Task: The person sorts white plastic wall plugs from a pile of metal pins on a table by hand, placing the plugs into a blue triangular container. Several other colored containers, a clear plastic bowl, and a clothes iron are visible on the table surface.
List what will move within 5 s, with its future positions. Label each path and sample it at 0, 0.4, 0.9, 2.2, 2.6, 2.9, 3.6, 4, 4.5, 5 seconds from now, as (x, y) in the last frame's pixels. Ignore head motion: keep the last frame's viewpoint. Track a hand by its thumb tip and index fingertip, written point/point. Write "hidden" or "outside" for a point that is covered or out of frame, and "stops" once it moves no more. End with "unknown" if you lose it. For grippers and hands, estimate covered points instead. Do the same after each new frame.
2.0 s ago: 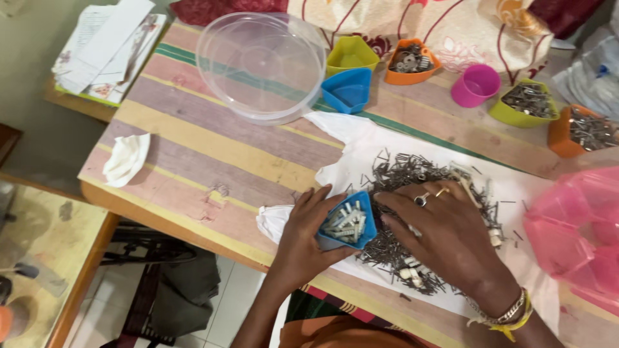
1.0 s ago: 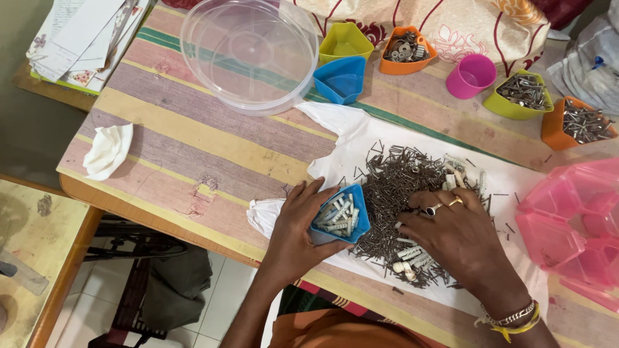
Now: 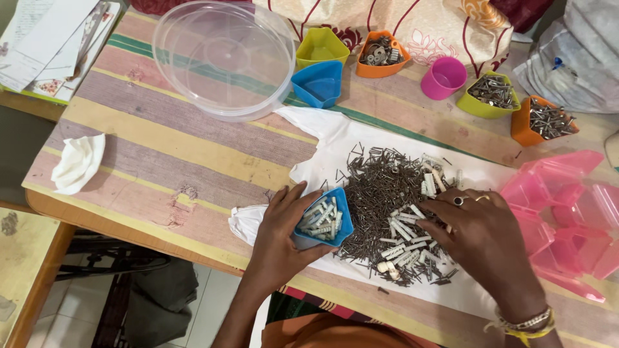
white wall plug: (407, 218) (421, 215) hidden hidden hidden hidden hidden hidden hidden hidden
right hand: (421, 223)/(426, 207) (421, 224)/(426, 207) (388, 218)/(384, 205) (373, 219)/(366, 200) (407, 228)/(406, 214) (411, 227)/(415, 216) (418, 214)/(418, 203) (402, 223)/(404, 213) (399, 227)/(396, 215) (405, 226)/(401, 214)

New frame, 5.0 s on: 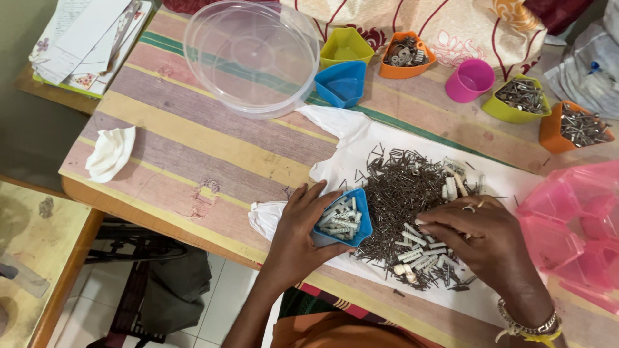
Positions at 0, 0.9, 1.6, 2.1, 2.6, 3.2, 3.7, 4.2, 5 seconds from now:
white wall plug: hidden hidden hidden (407, 238) (391, 232) hidden hidden hidden hidden
white wall plug: hidden hidden hidden hidden hidden (402, 244) (407, 226) hidden hidden
right hand: (426, 229)/(422, 216) (424, 245)/(427, 229) (407, 239)/(404, 223) (417, 243)/(415, 230) (399, 239)/(393, 225) (403, 253)/(406, 232) (416, 239)/(411, 224) (423, 247)/(425, 235) (422, 248)/(421, 235)

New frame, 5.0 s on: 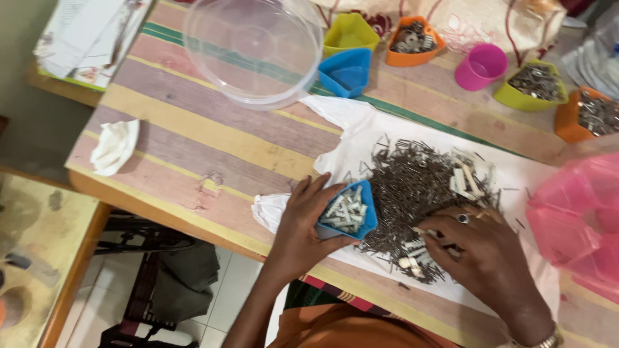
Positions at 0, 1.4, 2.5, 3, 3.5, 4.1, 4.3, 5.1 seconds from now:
bunch of white wall plugs: (464, 180) (464, 180) (464, 180) (466, 175) (455, 207) (432, 219) (362, 208) hidden
right hand: (426, 240)/(425, 226) (425, 231)/(420, 220) (491, 176)/(486, 158) (468, 155)/(471, 155) (440, 221)/(444, 201) (426, 230)/(420, 207) (386, 231)/(378, 198) (442, 232)/(443, 218)

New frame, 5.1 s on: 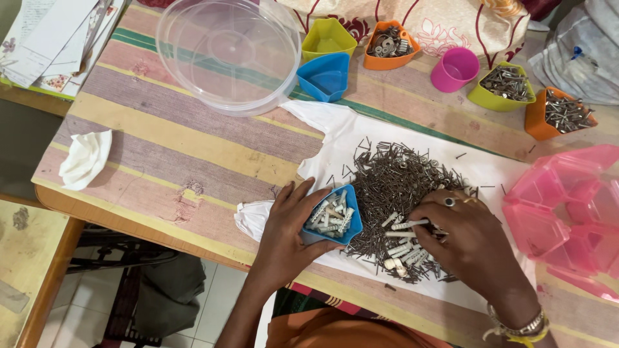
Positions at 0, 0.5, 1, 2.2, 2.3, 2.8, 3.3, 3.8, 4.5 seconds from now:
white wall plug: (409, 224) (334, 204) hidden hidden hidden hidden hidden hidden hidden
right hand: (416, 230)/(416, 217) (362, 229)/(349, 209) (398, 237)/(392, 217) (409, 228)/(403, 215) (405, 231)/(401, 218) (402, 225)/(401, 213) (412, 241)/(401, 227) (409, 250)/(405, 238) (414, 206)/(406, 188)

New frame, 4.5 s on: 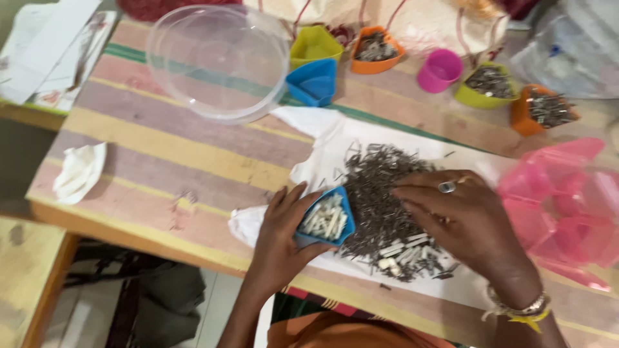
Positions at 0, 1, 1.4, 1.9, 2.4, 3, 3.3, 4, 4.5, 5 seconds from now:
white wall plug: hidden hidden (447, 193) (449, 193) (418, 204) hidden hidden hidden hidden hidden
white wall plug: hidden hidden hidden hidden hidden hidden hidden hidden (382, 255) (368, 238)
right hand: (407, 210)/(398, 192) (380, 228)/(358, 210) (454, 197)/(448, 185) (451, 198)/(447, 190) (421, 213)/(410, 191) (438, 225)/(441, 211) (434, 225)/(436, 213) (390, 231)/(383, 212) (392, 263)/(386, 250) (377, 245)/(370, 228)

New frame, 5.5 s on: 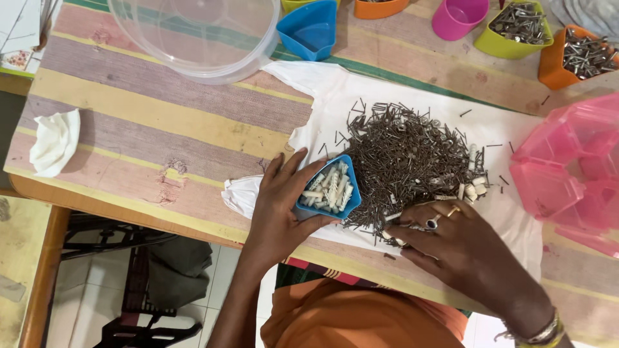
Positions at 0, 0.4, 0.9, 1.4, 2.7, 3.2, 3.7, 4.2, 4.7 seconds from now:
chunky white plastic plug: (392, 236) (378, 200) (311, 204) stops
white wall plug: hidden hidden hidden (392, 219) (396, 222) (358, 207) hidden hidden hidden
white wall plug: hidden hidden hidden hidden hidden hidden (391, 199) (377, 196) hidden
right hand: (404, 252)/(388, 228) (384, 219)/(375, 188) (384, 212)/(375, 186) (409, 236)/(404, 218) (401, 229)/(397, 218) (376, 214)/(364, 195) (398, 210)/(400, 197) (382, 207)/(379, 191) (332, 190)/(339, 181)

